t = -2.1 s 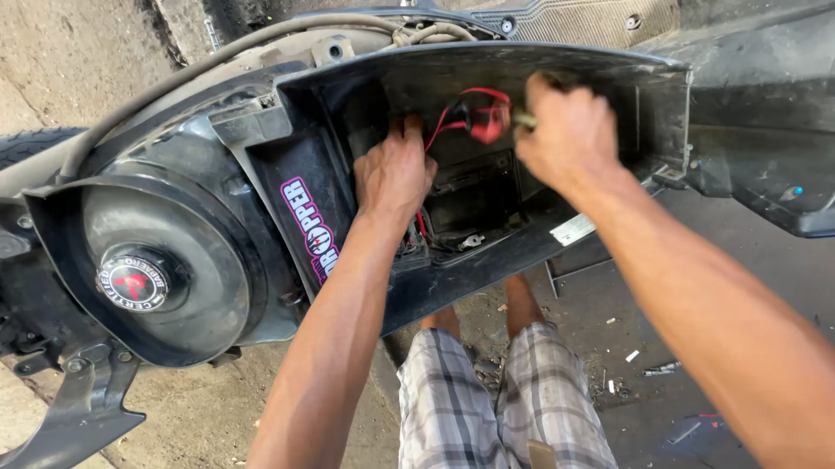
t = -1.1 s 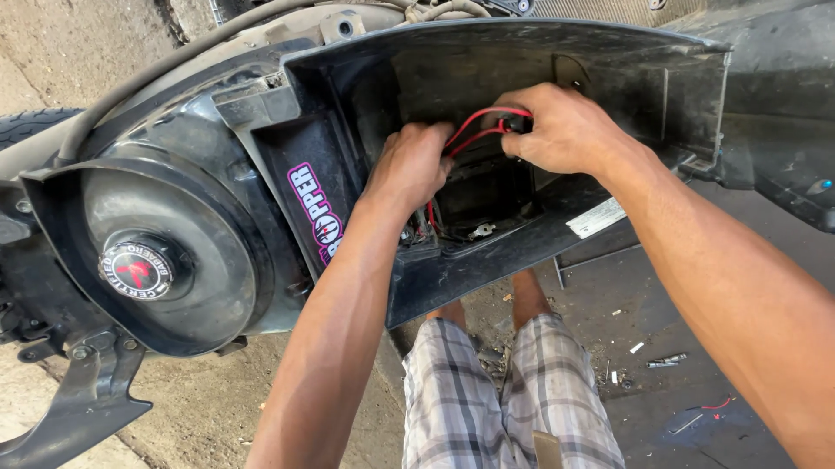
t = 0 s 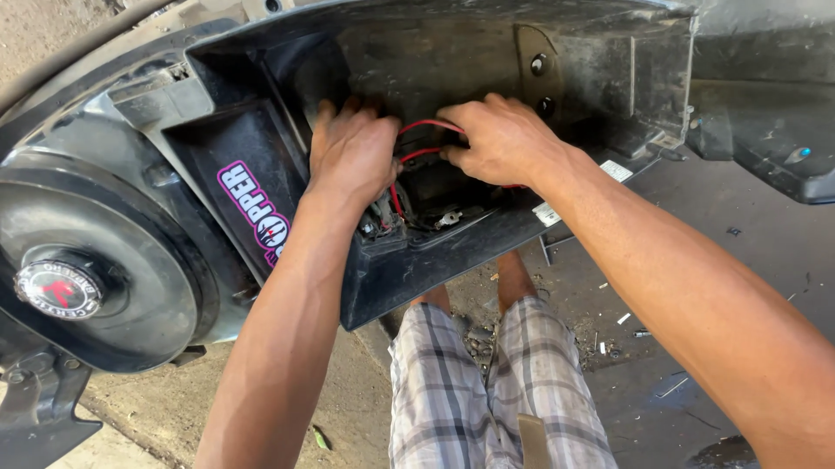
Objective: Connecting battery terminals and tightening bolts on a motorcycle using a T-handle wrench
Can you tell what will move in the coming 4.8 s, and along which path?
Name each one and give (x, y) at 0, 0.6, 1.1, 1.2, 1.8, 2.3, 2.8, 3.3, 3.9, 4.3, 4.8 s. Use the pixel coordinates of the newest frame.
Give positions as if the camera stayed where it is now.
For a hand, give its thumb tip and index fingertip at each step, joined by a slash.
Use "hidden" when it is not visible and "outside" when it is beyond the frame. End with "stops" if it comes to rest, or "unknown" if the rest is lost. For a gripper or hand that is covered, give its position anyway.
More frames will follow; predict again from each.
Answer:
red battery cable with fuse holder: (433, 141) (427, 149) (419, 147) (417, 148) (418, 147) (439, 150) (450, 145) (466, 137) (485, 136) stops
left hand: (397, 164)/(392, 140) (405, 175)/(387, 150) (388, 153)/(392, 143) (402, 168)/(389, 139) (399, 163)/(392, 147) (404, 159)/(396, 149) (420, 176)/(393, 139) (453, 165)/(445, 131) (449, 161)/(441, 130) (446, 156)/(442, 130) (452, 151)/(442, 125)
right hand: (444, 148)/(450, 148) (441, 163)/(446, 150) (430, 171)/(455, 154) (443, 174)/(450, 163) (434, 174)/(446, 161) (462, 173)/(474, 162) (469, 151)/(475, 145) (478, 142)/(476, 133) (499, 155)/(509, 145) (488, 147)/(509, 140) (501, 142)/(522, 128)

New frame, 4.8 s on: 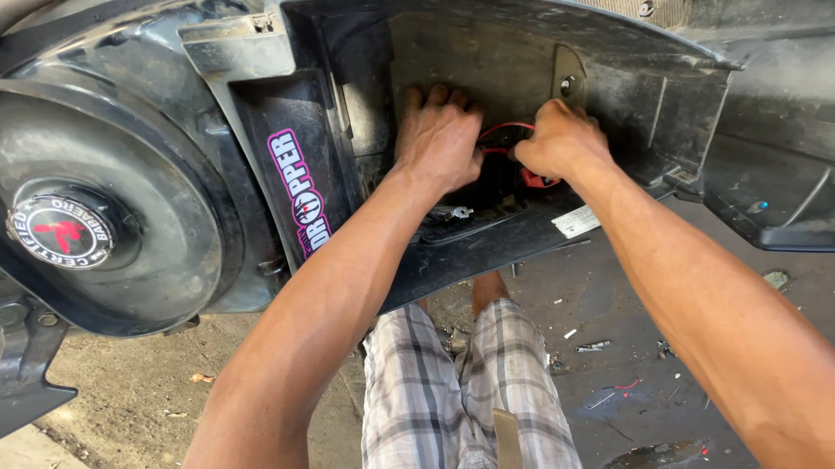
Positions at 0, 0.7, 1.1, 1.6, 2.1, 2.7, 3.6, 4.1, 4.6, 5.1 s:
red battery cable with fuse holder: (506, 146) (525, 147) (535, 149) (531, 144) (527, 138) (524, 154) (508, 167) (515, 144) (503, 137) (525, 152)
left hand: (478, 150)/(472, 124) (493, 143)/(479, 133) (498, 154)/(486, 132) (500, 153)/(484, 130) (494, 149)/(480, 127) (502, 148)/(478, 125) (475, 149)/(478, 124) (526, 205)/(507, 132) (492, 108)/(485, 108) (535, 121)/(546, 133)
right hand: (525, 150)/(544, 141) (518, 145)/(542, 131) (566, 157)/(526, 148) (549, 136)/(534, 122) (544, 119)/(532, 112) (551, 169)/(543, 170) (513, 194)/(528, 200) (515, 172)/(530, 161) (506, 173)/(512, 163) (540, 163)/(552, 156)

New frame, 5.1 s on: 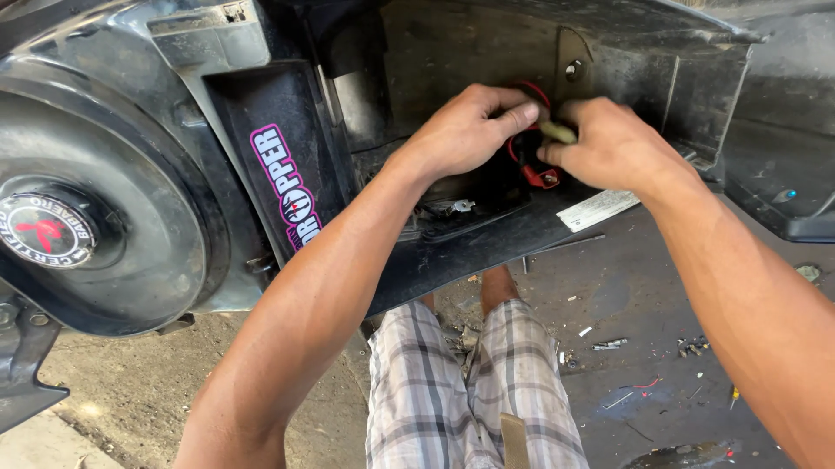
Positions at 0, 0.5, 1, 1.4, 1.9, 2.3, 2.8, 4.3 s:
red battery cable with fuse holder: (528, 143) (517, 137) (513, 148) (495, 147) (440, 152) (447, 146) (451, 144) (543, 138)
left hand: (537, 109)/(550, 123) (443, 139)/(439, 112) (427, 168)/(438, 155) (394, 151)/(408, 139) (409, 151)/(415, 133) (408, 149)/(412, 130) (410, 145)/(418, 131) (405, 109)/(396, 87)
right hand: (544, 155)/(557, 147) (531, 105)/(553, 137) (560, 124)/(531, 118) (500, 131)/(494, 135) (451, 171)/(469, 146) (471, 149)/(459, 125) (486, 143)/(477, 144) (456, 165)/(472, 142)

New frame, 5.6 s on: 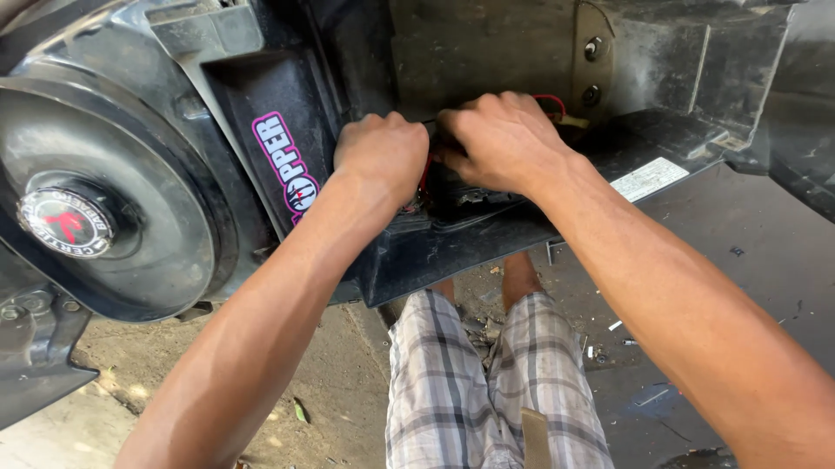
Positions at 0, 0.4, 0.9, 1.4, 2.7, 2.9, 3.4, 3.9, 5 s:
red battery cable with fuse holder: (548, 104) (537, 116) (535, 122) (550, 113) (447, 141) (446, 142) (448, 141) (479, 132) (483, 131)
left hand: (403, 160)/(403, 158) (406, 168)/(404, 173) (406, 167)/(402, 168) (390, 153)/(395, 163) (418, 135)/(419, 111) (420, 152)/(416, 113) (435, 131)/(419, 110) (436, 144)/(423, 111) (472, 138)/(457, 119)
right hand: (442, 153)/(454, 139) (450, 183)/(456, 171) (447, 185)/(455, 179) (448, 153)/(463, 153) (483, 138)/(493, 114) (479, 135)/(491, 112) (472, 141)/(490, 118) (508, 122)/(510, 111) (509, 126)/(530, 114)

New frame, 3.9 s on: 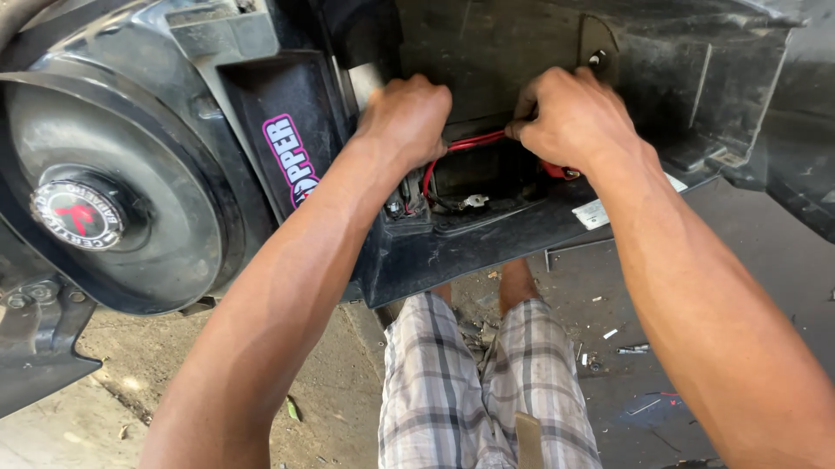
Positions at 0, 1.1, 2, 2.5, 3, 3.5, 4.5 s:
red battery cable with fuse holder: (483, 139) (487, 139) (505, 137) (507, 136) (533, 137) (538, 154) (544, 162)
left hand: (440, 150)/(428, 117) (476, 145)/(462, 126) (476, 142)/(468, 133) (476, 130)/(482, 132) (472, 142)/(472, 142) (511, 128)/(492, 125) (510, 147)/(494, 134)
right hand: (512, 132)/(514, 120) (512, 135)/(533, 124) (524, 136)/(526, 127) (525, 144)/(543, 130) (545, 123)/(547, 122) (560, 142)/(570, 142) (550, 137)/(571, 148)

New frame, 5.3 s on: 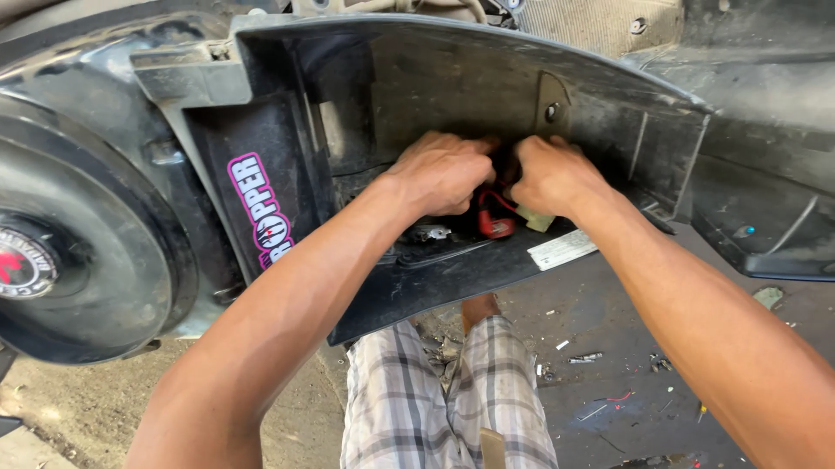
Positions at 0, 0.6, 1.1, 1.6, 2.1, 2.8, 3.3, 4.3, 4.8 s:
red battery cable with fuse holder: (496, 202) (480, 207) (487, 205) (485, 202) (485, 203) (478, 204) (483, 197) (491, 187) (490, 188)
left hand: (470, 193)/(470, 185) (461, 194)/(463, 191) (462, 202)/(472, 192) (464, 197)/(463, 190) (466, 193)/(467, 186) (447, 194)/(474, 181) (460, 202)/(486, 170) (466, 192)/(491, 190) (460, 188)/(488, 191)
right hand: (520, 174)/(528, 171) (522, 188)/(524, 183) (514, 194)/(511, 191) (517, 194)/(519, 193) (508, 184)/(512, 186) (499, 200)/(502, 199) (513, 201)/(509, 192) (532, 174)/(524, 165) (543, 185)/(518, 160)

